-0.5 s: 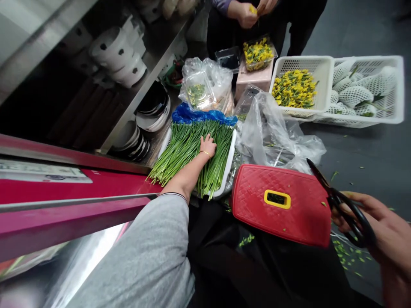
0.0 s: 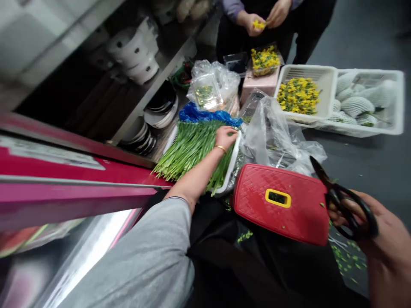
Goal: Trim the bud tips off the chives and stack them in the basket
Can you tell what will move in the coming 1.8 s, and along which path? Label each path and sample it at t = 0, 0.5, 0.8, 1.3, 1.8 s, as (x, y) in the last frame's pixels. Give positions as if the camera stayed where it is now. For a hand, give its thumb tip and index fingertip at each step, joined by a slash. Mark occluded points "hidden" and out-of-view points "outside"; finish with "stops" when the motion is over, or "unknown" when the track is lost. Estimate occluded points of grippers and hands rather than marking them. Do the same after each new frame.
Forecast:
black-handled scissors: (339, 198) (334, 213) (316, 207) (284, 191) (299, 204)
left hand: (237, 135)/(237, 133) (218, 147)/(210, 139) (216, 148)/(206, 139) (218, 152)/(210, 143) (218, 159)/(223, 152)
right hand: (334, 202)/(337, 194) (329, 217)/(338, 207) (316, 207)/(320, 198) (288, 200)/(289, 191) (303, 213)/(301, 211)

